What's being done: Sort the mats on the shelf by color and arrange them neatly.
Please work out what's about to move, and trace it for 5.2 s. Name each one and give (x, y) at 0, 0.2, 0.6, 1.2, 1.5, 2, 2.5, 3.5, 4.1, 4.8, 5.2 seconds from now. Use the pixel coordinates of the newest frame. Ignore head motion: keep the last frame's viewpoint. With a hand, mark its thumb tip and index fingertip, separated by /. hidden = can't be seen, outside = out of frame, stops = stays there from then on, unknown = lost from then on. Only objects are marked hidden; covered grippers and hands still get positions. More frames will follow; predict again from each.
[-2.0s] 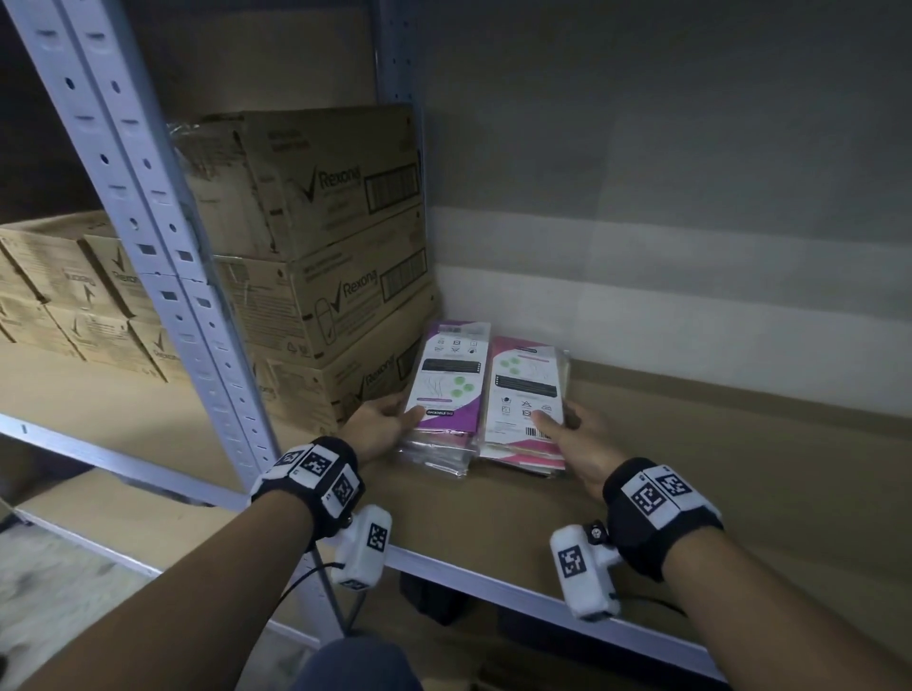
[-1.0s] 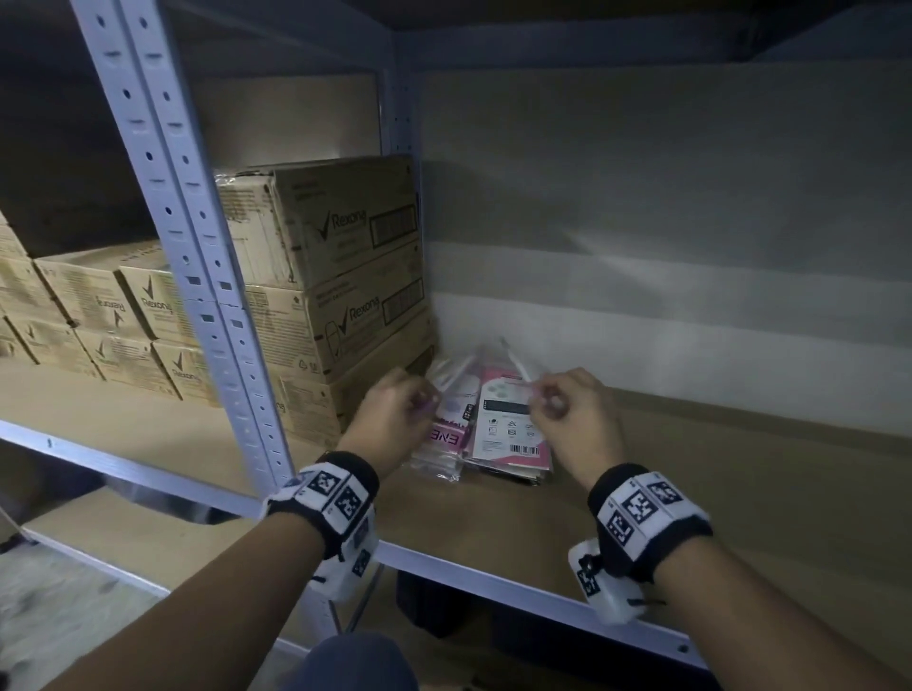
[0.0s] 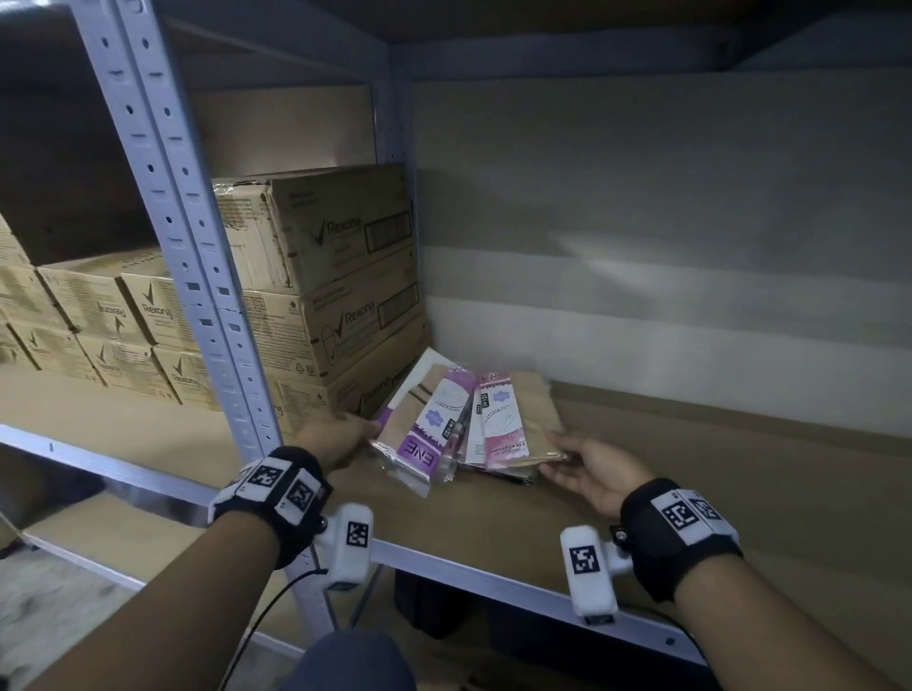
purple-label beige packet: (425, 416) (429, 403) (496, 398) (659, 424) (748, 453) (866, 495) (884, 509) (908, 506) (875, 596) (820, 470) (871, 503)
pink-label beige packet: (517, 420) (526, 417) (595, 410) (768, 444) (872, 482) outside outside outside stops
left hand: (383, 429)/(376, 437) (383, 414)/(388, 420) (464, 418)/(463, 420) (627, 452)/(623, 447) (717, 480)/(712, 477) (842, 529)/(824, 518) (866, 539)/(843, 528) (886, 541)/(870, 533) (794, 475)/(766, 463) (829, 514)/(792, 485) (892, 556)/(845, 520)
right hand: (543, 435)/(543, 434) (553, 436)/(548, 434) (638, 442)/(640, 437) (856, 499)/(852, 484) outside outside outside outside outside outside outside

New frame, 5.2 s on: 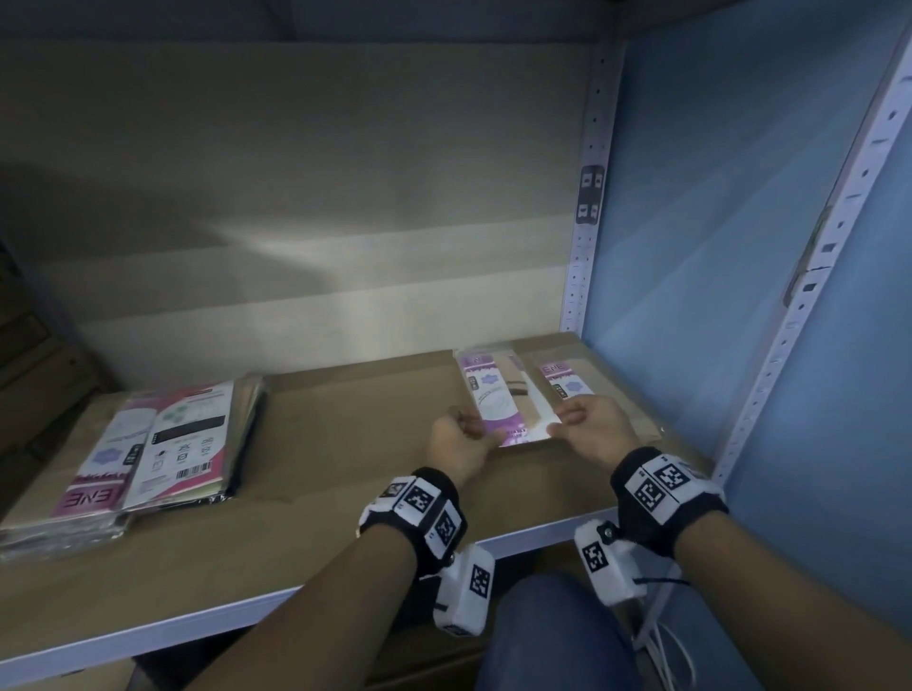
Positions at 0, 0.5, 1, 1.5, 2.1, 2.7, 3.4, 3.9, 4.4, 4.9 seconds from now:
purple-label beige packet: (504, 395) (516, 417) (521, 426) stops
dark-pink-label beige packet: (86, 459) (86, 459) (86, 459) (86, 459) (86, 459) (86, 467) (81, 467) (73, 459) (125, 430) (276, 400)
pink-label beige packet: (185, 443) (185, 443) (185, 443) (185, 443) (185, 443) (162, 435) (174, 440) (163, 438) (217, 412) (352, 396)
left hand: (503, 432)/(480, 417) (517, 457)/(506, 442) (456, 422)/(453, 401) (256, 424)/(253, 395) (40, 508)/(24, 502) (42, 522)/(12, 512) (21, 511)/(14, 516) (2, 499)/outside (58, 474)/(60, 465) (227, 436)/(222, 427)
right hand: (551, 426)/(553, 412) (561, 450)/(563, 435) (522, 420)/(521, 407) (365, 418)/(366, 396) (171, 474)/(184, 437) (145, 481)/(150, 460) (213, 455)/(220, 457) (206, 457)/(216, 445) (265, 426)/(273, 416) (404, 412)/(409, 404)

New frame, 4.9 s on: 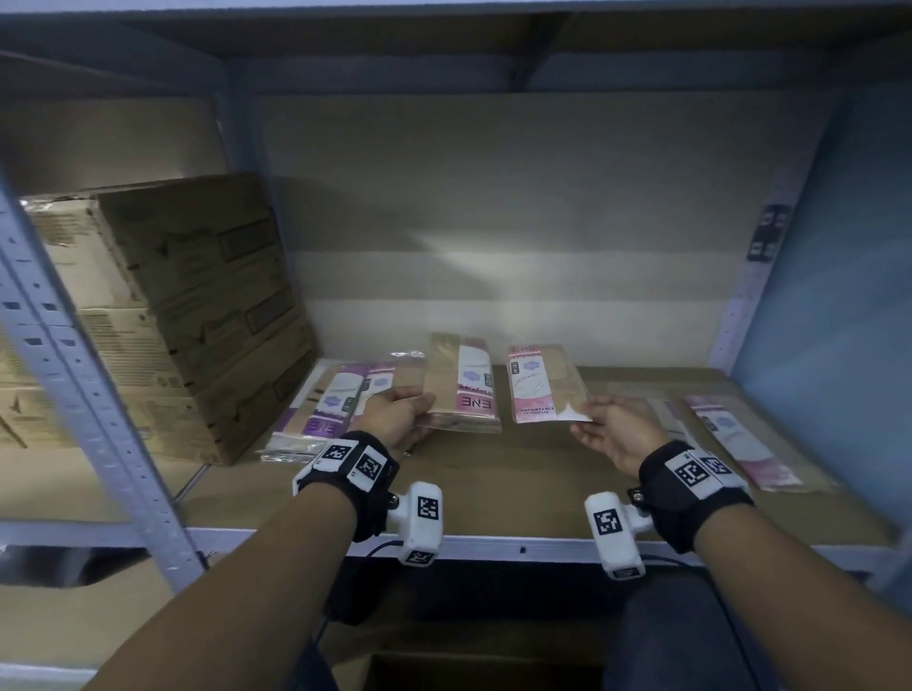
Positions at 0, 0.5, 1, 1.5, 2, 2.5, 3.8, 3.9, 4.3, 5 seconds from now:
dark-pink-label beige packet: (460, 380) (546, 397) (602, 400) (633, 406) (626, 408) (639, 403) (588, 365) (591, 361) (621, 376) (740, 421)
pink-label beige packet: (547, 385) (663, 403) (757, 409) (792, 425) stops
left hand: (430, 401)/(425, 394) (521, 420)/(513, 411) (583, 422)/(571, 413) (615, 425)/(603, 415) (609, 425)/(599, 417) (626, 426)/(611, 417) (558, 393)/(547, 385) (571, 397)/(555, 386) (618, 406)/(598, 393) (769, 460)/(758, 446)
right hand: (576, 409)/(582, 402) (684, 432)/(686, 425) (778, 440)/(771, 432) (843, 460)/(836, 449) (832, 453)/(823, 461) (675, 417)/(669, 425) (658, 401)/(661, 399) (643, 402)/(646, 400) (674, 416)/(677, 409) (832, 449)/(825, 446)

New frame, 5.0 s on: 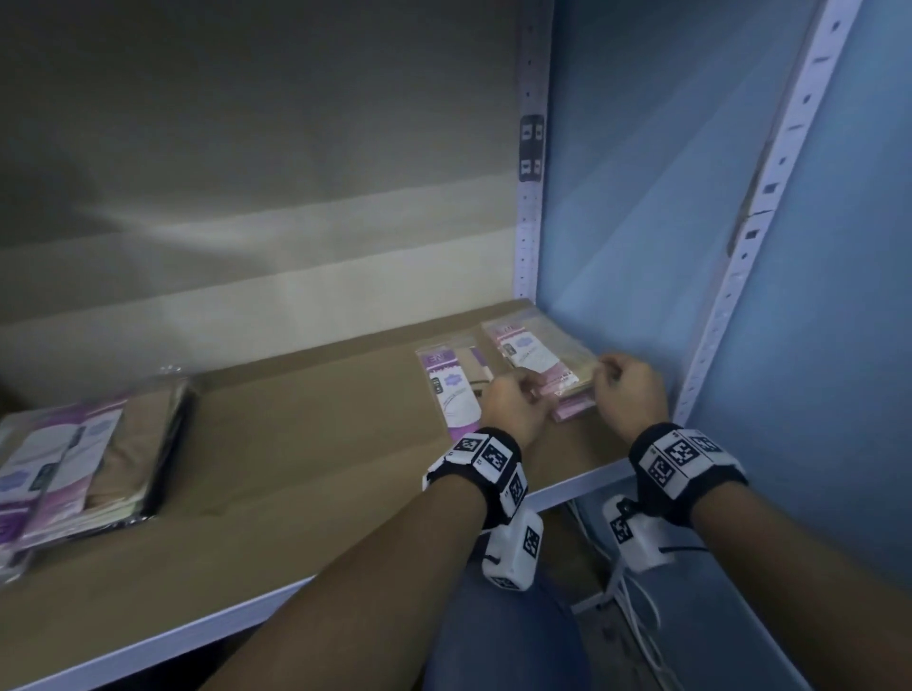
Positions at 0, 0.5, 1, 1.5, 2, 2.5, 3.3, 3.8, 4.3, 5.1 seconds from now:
purple-label beige packet: (26, 470) (26, 470) (26, 470) (26, 470) (26, 470) (13, 471) (54, 410) (236, 374) (342, 364) (431, 372)
pink-label beige packet: (103, 459) (103, 459) (103, 459) (103, 459) (103, 459) (79, 456) (172, 392) (290, 370) (399, 364) (502, 351)
left hand: (552, 395)/(544, 381) (541, 402)/(546, 390) (400, 399)/(392, 373) (134, 455)/(132, 421) outside outside outside (173, 429)/(169, 420) (297, 427)/(289, 415) (396, 422)/(390, 410)
right hand: (603, 367)/(600, 363) (605, 382)/(600, 378) (474, 385)/(474, 363) (270, 419)/(276, 390) (108, 460)/(121, 484) (120, 476)/(127, 476) (222, 413)/(236, 399) (347, 392)/(353, 381) (456, 388)/(464, 370) (557, 372)/(555, 357)

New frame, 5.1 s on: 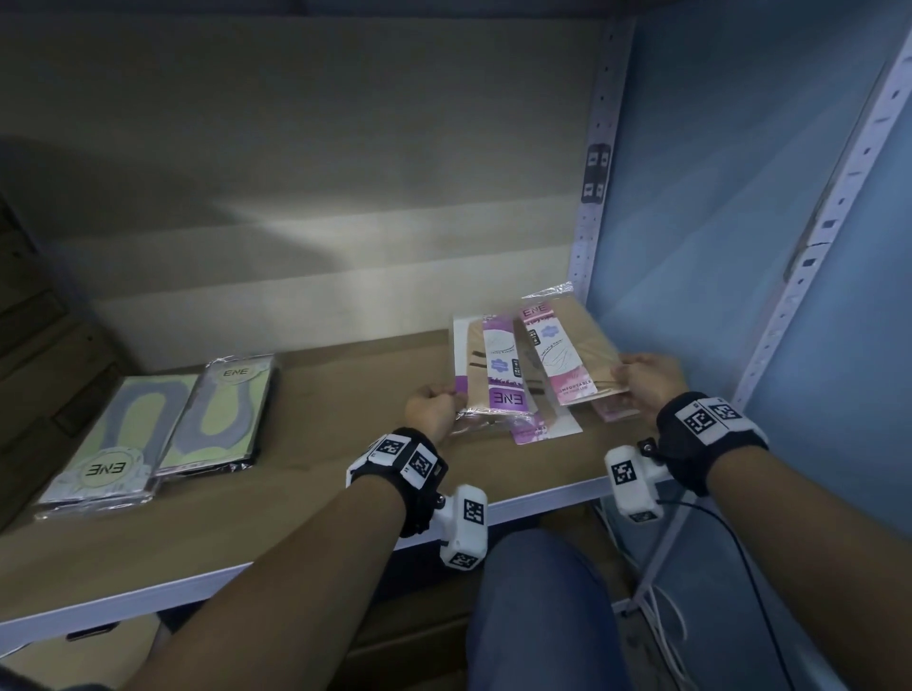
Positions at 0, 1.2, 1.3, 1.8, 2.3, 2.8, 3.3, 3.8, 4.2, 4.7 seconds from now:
purple-label beige packet: (492, 368) (493, 355) (485, 352) (459, 379) (462, 432) (431, 345) (499, 367) (519, 386) (508, 384) (508, 384)
pink-label beige packet: (574, 348) (601, 360) stops
left hand: (467, 405)/(461, 395) (468, 389)/(461, 381) (461, 389)/(455, 380) (409, 368)/(395, 359) (393, 397)/(393, 401) (411, 392)/(397, 375) (501, 400)/(479, 390) (524, 432)/(506, 420) (446, 396)/(435, 370) (217, 415)/(205, 394)
right hand: (613, 376)/(610, 363) (586, 352)/(586, 346) (555, 358)/(552, 355) (525, 389)/(509, 374) (526, 380)/(508, 373) (478, 378)/(478, 371) (541, 396)/(545, 379) (569, 425)/(566, 415) (521, 398)/(518, 382) (325, 401)/(330, 384)

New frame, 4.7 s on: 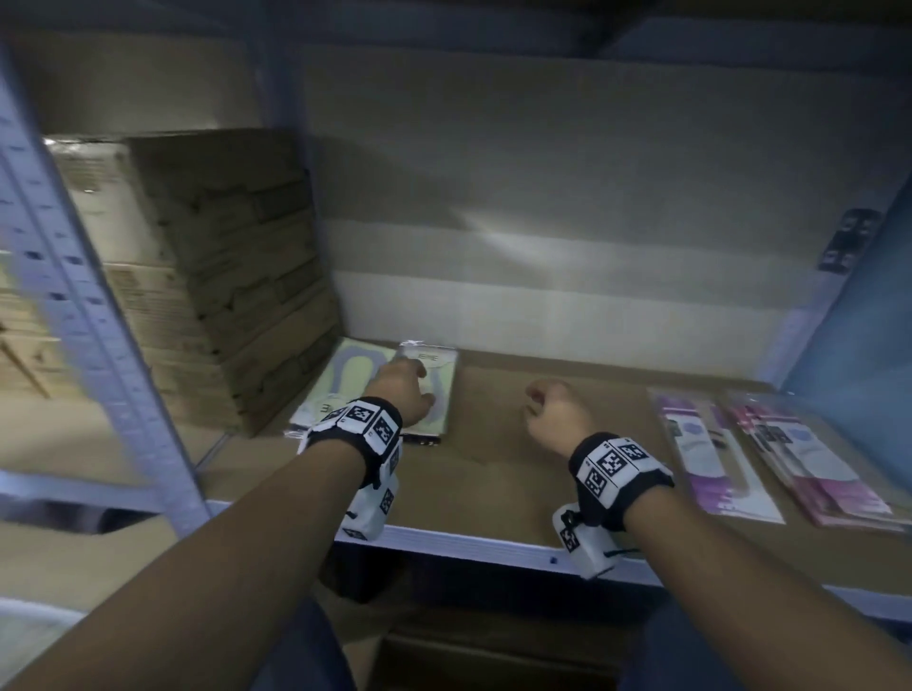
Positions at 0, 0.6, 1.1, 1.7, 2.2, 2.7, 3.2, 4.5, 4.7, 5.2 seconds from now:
green and gray packet: (339, 385) (351, 390) (347, 386) (374, 367) (485, 373) (554, 395) (542, 394) (574, 420) (579, 458) (562, 415)
green and gray packet: (432, 385) (432, 385) (417, 382) (455, 367) (579, 388) (674, 422) (661, 438) (729, 464) stops
left hand: (432, 393)/(422, 371) (327, 418)/(301, 423) (322, 412)/(304, 406) (346, 388)/(345, 386) (464, 401)/(462, 395) (540, 431)/(529, 422) (533, 427)/(523, 421) (534, 393)/(512, 395) (523, 402)/(508, 380) (510, 412)/(515, 411)
right hand: (524, 408)/(526, 393) (431, 419)/(440, 427) (437, 398)/(437, 396) (482, 392)/(483, 381) (602, 427)/(603, 415) (688, 461)/(686, 449) (672, 468)/(669, 455) (645, 447)/(634, 432) (667, 439)/(645, 429) (654, 421)/(657, 408)

